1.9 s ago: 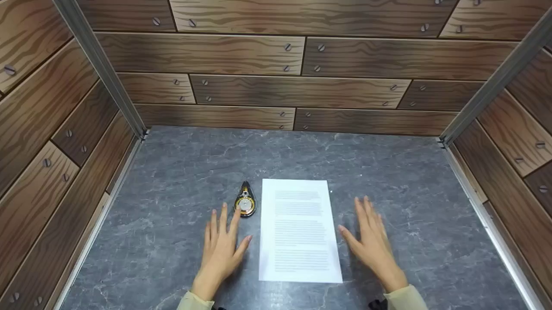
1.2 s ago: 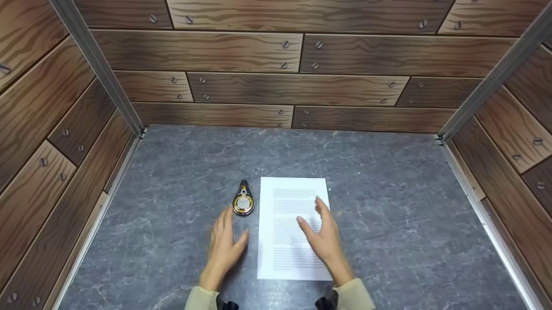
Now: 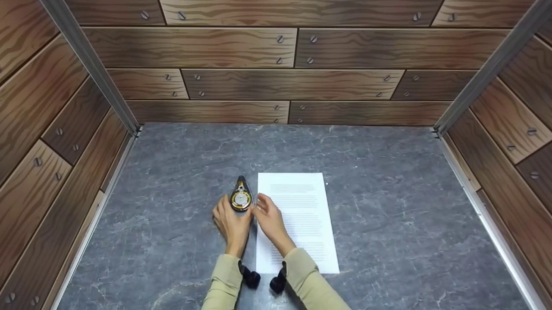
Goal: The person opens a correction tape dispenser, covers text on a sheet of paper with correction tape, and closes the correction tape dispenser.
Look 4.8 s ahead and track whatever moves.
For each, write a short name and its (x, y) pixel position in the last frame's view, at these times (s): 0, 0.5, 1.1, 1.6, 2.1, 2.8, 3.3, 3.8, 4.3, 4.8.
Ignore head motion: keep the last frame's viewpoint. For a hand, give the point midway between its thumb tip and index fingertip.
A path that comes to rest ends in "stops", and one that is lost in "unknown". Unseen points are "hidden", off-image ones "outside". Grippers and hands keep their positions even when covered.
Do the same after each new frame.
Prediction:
black and yellow correction tape dispenser: (241, 197) (242, 199) (254, 202) (278, 211) (286, 227) (282, 234) (282, 237) stops
small black triangular cap: (241, 180) (243, 182) (255, 181) (276, 188) (282, 201) (281, 207) (280, 210) stops
left hand: (248, 203) (251, 204) (264, 208) (281, 212) (289, 205) (291, 209) (289, 211) stops
right hand: (264, 203) (262, 203) (273, 203) (290, 212) (297, 226) (292, 231) (291, 234) (290, 234) stops

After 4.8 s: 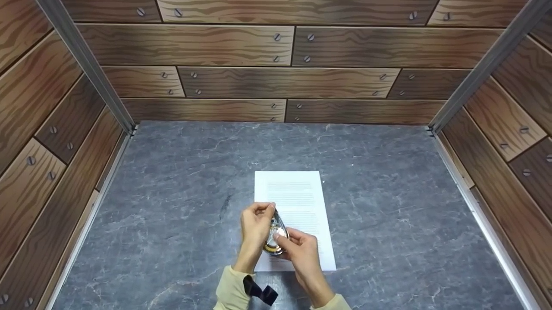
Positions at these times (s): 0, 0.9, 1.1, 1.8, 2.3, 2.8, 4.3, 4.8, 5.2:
black and yellow correction tape dispenser: (277, 235) (278, 235) (277, 235) (278, 237) (283, 234) (282, 232) (300, 226) (299, 223) (294, 222)
small black triangular cap: (275, 210) (275, 209) (274, 210) (277, 208) (278, 211) (277, 207) (240, 195) stops
left hand: (283, 208) (282, 207) (281, 207) (285, 208) (287, 211) (284, 206) (249, 194) (258, 194) (291, 211)
right hand: (283, 233) (284, 233) (282, 234) (286, 232) (285, 231) (282, 231) (305, 221) (302, 218) (296, 219)

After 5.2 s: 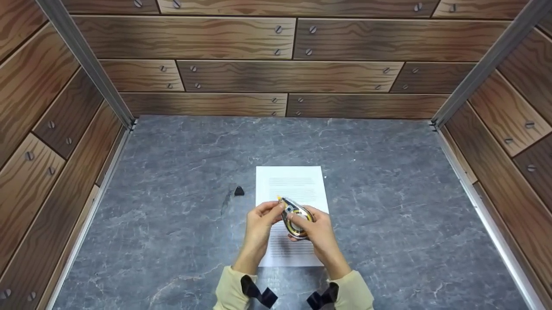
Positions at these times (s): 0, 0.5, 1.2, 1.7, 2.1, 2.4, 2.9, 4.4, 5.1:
black and yellow correction tape dispenser: (296, 218) (298, 211) (303, 208) (313, 186) (307, 178) (294, 174) (287, 172) stops
left hand: (292, 206) (291, 213) (296, 215) (289, 232) (291, 244) stops
right hand: (298, 215) (307, 209) (314, 201) (322, 182) (314, 173) (300, 170) (292, 170) stops

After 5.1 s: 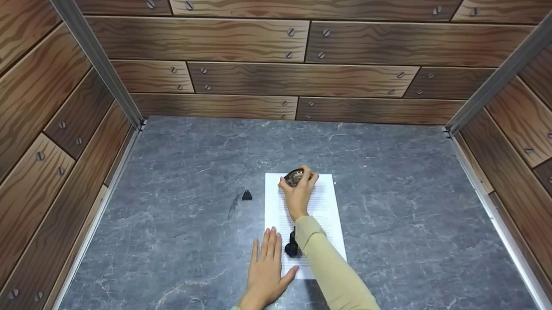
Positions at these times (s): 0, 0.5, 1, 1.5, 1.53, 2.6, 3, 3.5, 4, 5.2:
black and yellow correction tape dispenser: (294, 177) (295, 178) (295, 178) (294, 178) (294, 178) (298, 178) (299, 178) (302, 177) (306, 179) (316, 178)
right hand: (299, 175) (300, 175) (299, 175) (295, 174) (296, 174) (299, 175) (301, 175) (304, 175) (308, 175) (317, 175)

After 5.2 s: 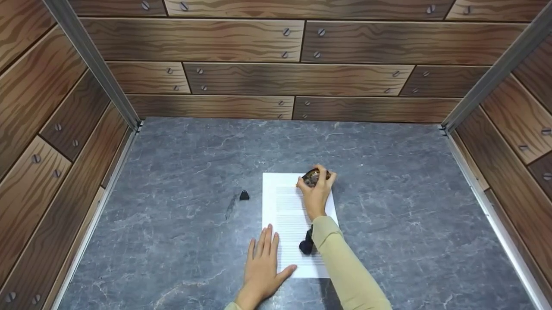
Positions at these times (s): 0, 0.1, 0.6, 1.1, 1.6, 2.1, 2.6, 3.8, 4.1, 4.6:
black and yellow correction tape dispenser: (313, 177) (313, 177) (317, 178) (322, 179) (325, 178) (331, 179) (334, 170) (294, 182) stops
right hand: (314, 175) (315, 175) (319, 175) (323, 175) (327, 175) (337, 176) (340, 167) (299, 178) stops

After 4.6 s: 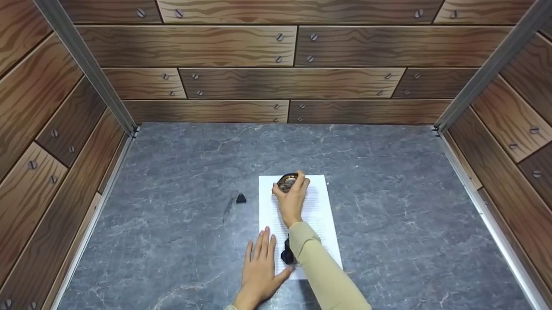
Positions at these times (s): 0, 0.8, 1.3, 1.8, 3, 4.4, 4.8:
black and yellow correction tape dispenser: (287, 183) (292, 182) (297, 182) (303, 182) (319, 182) (310, 179) (295, 181)
right hand: (293, 181) (298, 180) (303, 180) (309, 179) (324, 179) (315, 175) (301, 179)

